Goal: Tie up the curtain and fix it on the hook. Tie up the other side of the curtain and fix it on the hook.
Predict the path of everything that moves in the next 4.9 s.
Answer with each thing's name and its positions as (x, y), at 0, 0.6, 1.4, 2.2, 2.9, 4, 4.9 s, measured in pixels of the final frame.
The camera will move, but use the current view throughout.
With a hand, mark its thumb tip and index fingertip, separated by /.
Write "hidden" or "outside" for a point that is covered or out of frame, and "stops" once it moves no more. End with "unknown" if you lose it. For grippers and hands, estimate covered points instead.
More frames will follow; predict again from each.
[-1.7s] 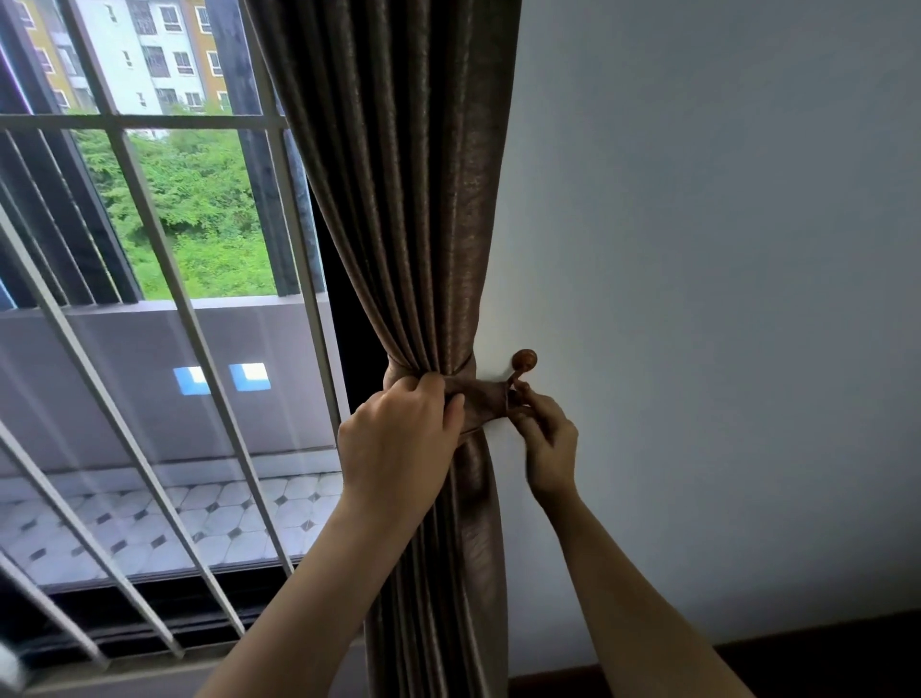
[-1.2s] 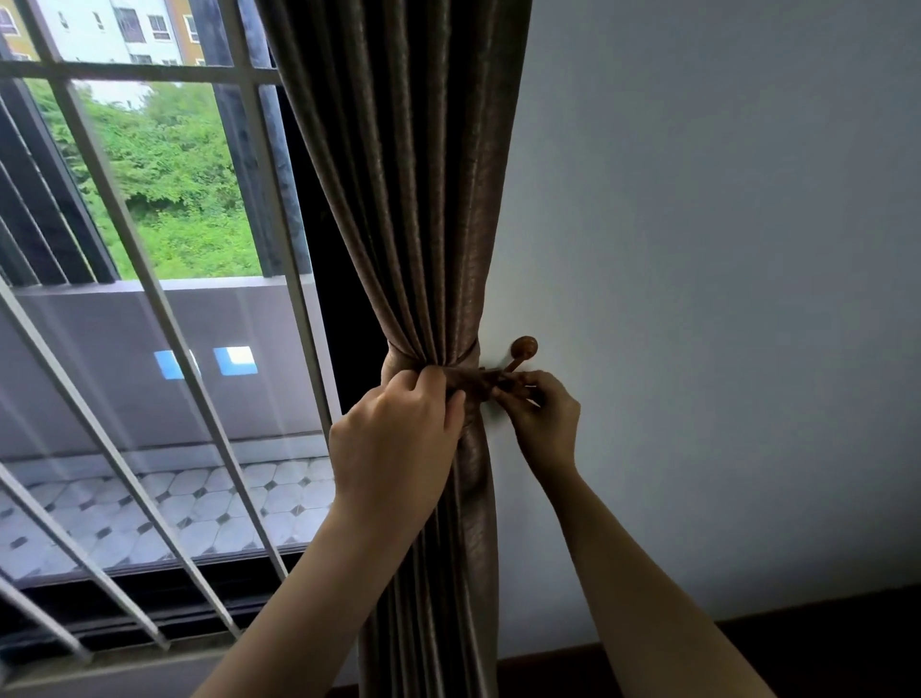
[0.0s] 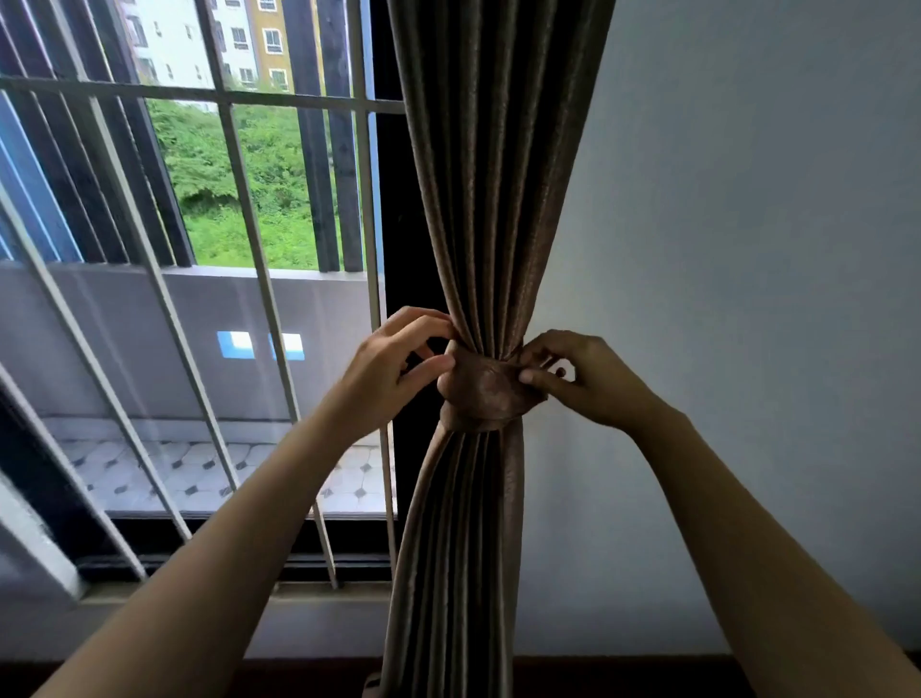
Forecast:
brown pleated curtain: (486, 317) (494, 314) (497, 324) (479, 287) hidden hidden hidden
left hand: (447, 356)/(450, 338) (453, 480)/(447, 455) (448, 471)/(427, 488) (113, 364)/(87, 330) outside unknown
right hand: (521, 372)/(519, 365) (510, 482)/(514, 471) (500, 484)/(522, 489) (107, 380)/(167, 328) outside unknown

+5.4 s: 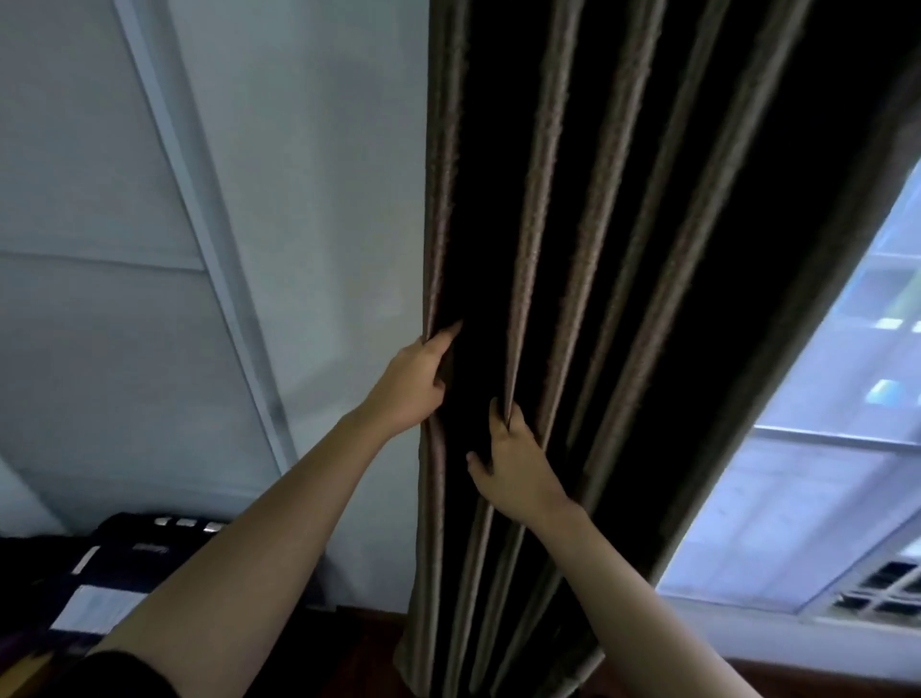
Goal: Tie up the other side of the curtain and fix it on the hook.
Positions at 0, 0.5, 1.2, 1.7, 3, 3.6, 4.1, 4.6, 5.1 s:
brown pleated curtain: (590, 331) (594, 354) (601, 352) (610, 354) (606, 363) (605, 364) (598, 360) (599, 365) (587, 361)
left hand: (434, 375)/(462, 314) (464, 392)/(494, 355) (480, 388)/(482, 381) (514, 395)/(511, 392) (526, 393)/(522, 392) (535, 399)/(528, 397) (541, 389)/(540, 381) (583, 405)/(555, 397) (559, 413)/(542, 410)
right hand: (465, 456)/(486, 397) (451, 520)/(451, 465) (507, 441)/(512, 392) (484, 515)/(479, 487) (509, 506)/(500, 465) (579, 438)/(593, 393) (530, 499)/(517, 466) (526, 515)/(511, 505) (633, 427)/(672, 371)

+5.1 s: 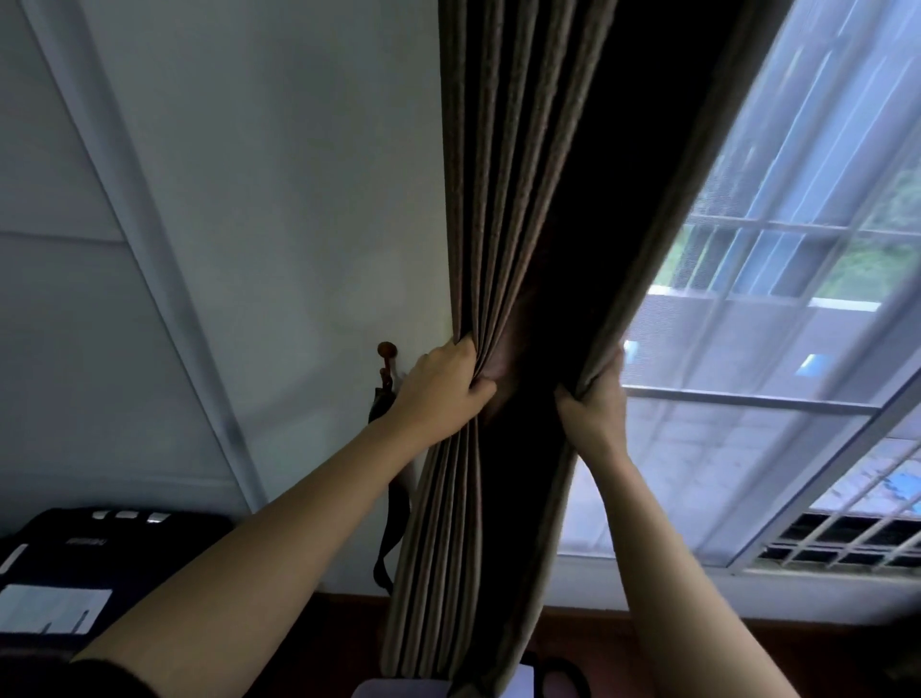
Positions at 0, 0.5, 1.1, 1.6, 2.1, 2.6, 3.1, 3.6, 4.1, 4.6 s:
brown pleated curtain: (525, 331) (486, 317) (495, 314) (436, 299) (429, 305) (428, 301) (377, 296) (270, 285) (260, 288) (418, 311)
brown fabric curtain tieback: (396, 496) (396, 496) (396, 496) (396, 496) (396, 496) (396, 496) (396, 496) (384, 464) (386, 465) (525, 448)
left hand: (488, 375)/(471, 373) (479, 357)/(470, 350) (507, 366)/(481, 366) (417, 356)/(407, 307) (406, 371)/(427, 349) (417, 332)/(388, 310) (408, 348)/(362, 307) (298, 320)/(262, 287) (293, 319)/(256, 287) (446, 342)/(396, 300)
right hand: (562, 389)/(598, 334) (485, 454)/(462, 374) (453, 477)/(456, 396) (486, 307)/(475, 284) (453, 321)/(421, 321) (451, 335)/(424, 328) (369, 400)/(338, 409) (389, 397)/(377, 416) (379, 432)/(382, 444) (495, 433)/(512, 436)

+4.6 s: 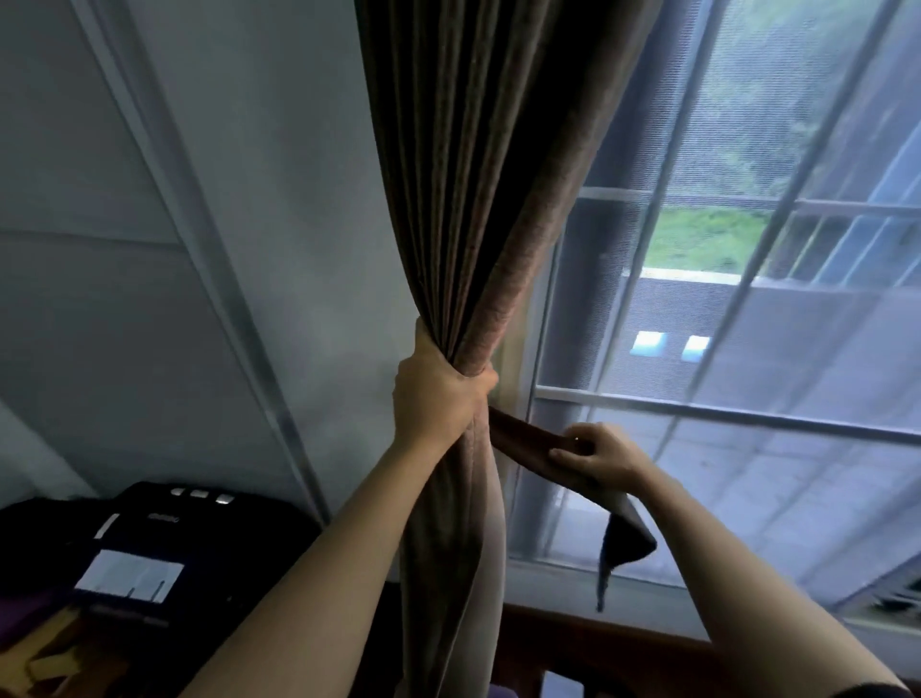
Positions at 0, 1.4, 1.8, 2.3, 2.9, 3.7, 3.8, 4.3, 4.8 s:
brown pleated curtain: (463, 324) (574, 313) (578, 320) (550, 353) (550, 350) (557, 346) (550, 347) (570, 352) (561, 361)
brown fabric curtain tieback: (583, 475) (515, 499) (449, 488) (486, 470) (503, 490) (501, 488) (483, 479) (527, 464) (532, 481)
left hand: (494, 360)/(440, 310) (615, 342)/(572, 328) (628, 356)/(591, 343) (489, 450)/(508, 415) (504, 456)/(520, 448) (459, 475)/(464, 471) (444, 457)/(449, 458) (526, 381)/(520, 383) (526, 411)/(539, 419)
right hand: (549, 455)/(568, 458) (546, 430)/(570, 414) (501, 411)/(548, 406) (526, 454)/(558, 396) (506, 415)/(565, 374) (525, 393)/(587, 330) (520, 398)/(580, 327) (534, 421)/(576, 359) (560, 478)/(567, 428)

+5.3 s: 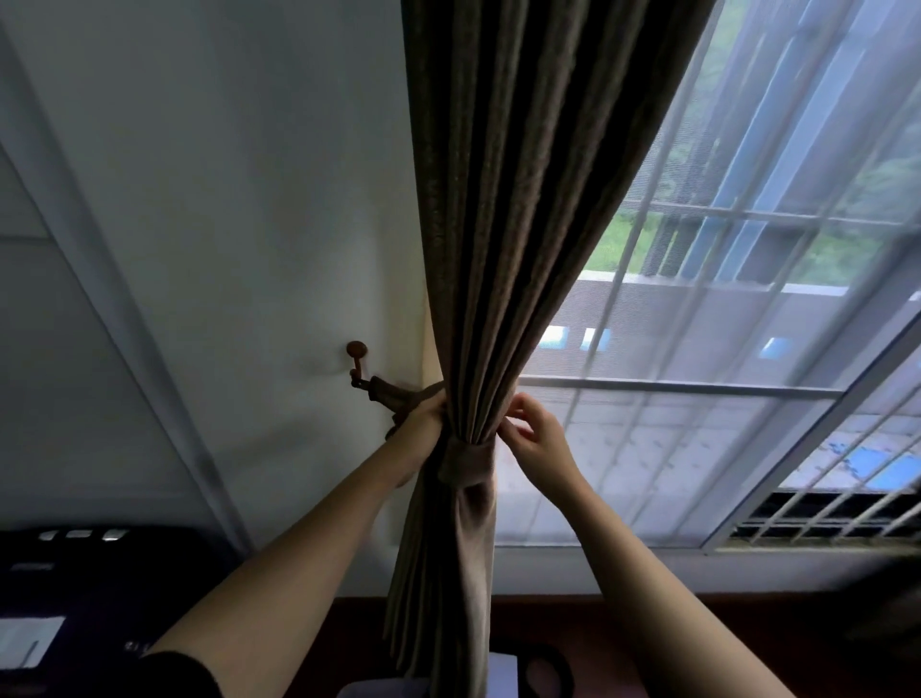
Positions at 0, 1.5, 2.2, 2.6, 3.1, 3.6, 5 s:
brown pleated curtain: (482, 353) (475, 344) (482, 344) (479, 342) (484, 346) (482, 349) (429, 324)
brown fabric curtain tieback: (466, 461) (460, 467) (477, 457) (476, 454) (475, 442) (466, 440) (326, 373)
left hand: (458, 400)/(472, 403) (444, 392)/(454, 394) (439, 401)/(454, 414) (448, 416)/(447, 410) (479, 445)/(465, 458) (460, 457)/(463, 445) (357, 376)/(349, 366)
right hand: (492, 420)/(491, 408) (494, 400)/(501, 404) (499, 432)/(523, 456) (527, 461)/(536, 464) (471, 505)/(457, 478) (466, 445)/(490, 406) (374, 407)/(428, 364)

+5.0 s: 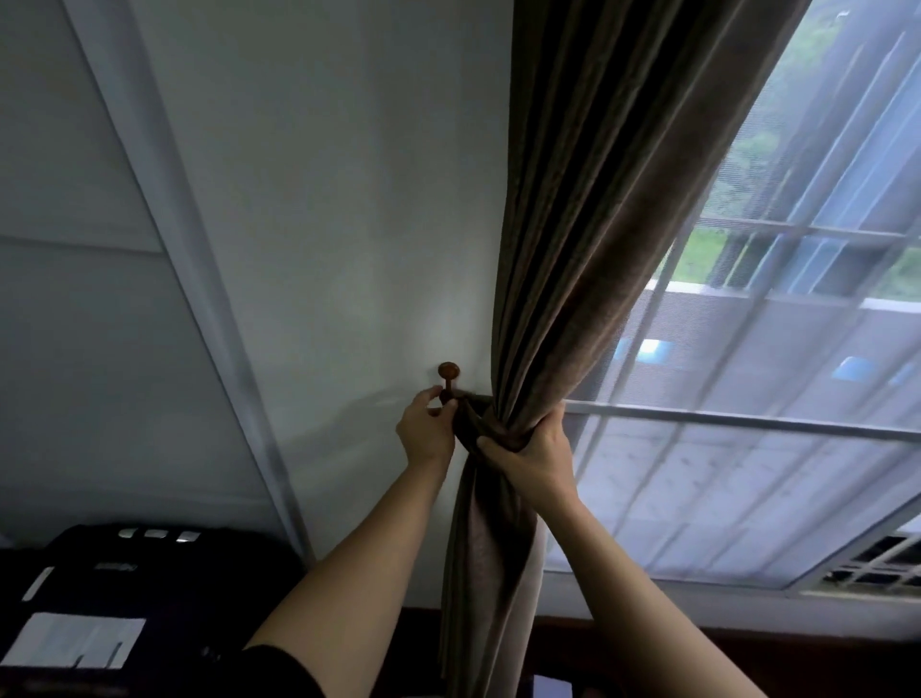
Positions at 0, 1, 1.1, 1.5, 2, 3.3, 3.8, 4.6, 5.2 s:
brown pleated curtain: (540, 353) (536, 360) (534, 359) (534, 364) (486, 375) (509, 377) (512, 373) (525, 364) (522, 368)
brown fabric curtain tieback: (486, 429) (469, 409) (479, 403) (508, 428) (508, 428) (508, 428) (508, 428) (533, 438) (543, 440)
left hand: (451, 401)/(441, 389) (445, 404)/(445, 415) (443, 398)/(445, 406) (471, 475)/(485, 435) (448, 501)/(444, 469) (472, 486)/(473, 466) (472, 480)/(472, 467) (480, 434)/(492, 447) (478, 431)/(489, 443)
right hand: (480, 440)/(534, 394) (482, 436)/(532, 395) (485, 435)/(532, 392) (496, 501)/(538, 453) (461, 502)/(473, 444) (480, 512)/(507, 442) (522, 480)/(514, 449) (536, 434)/(517, 449) (541, 436)/(528, 441)

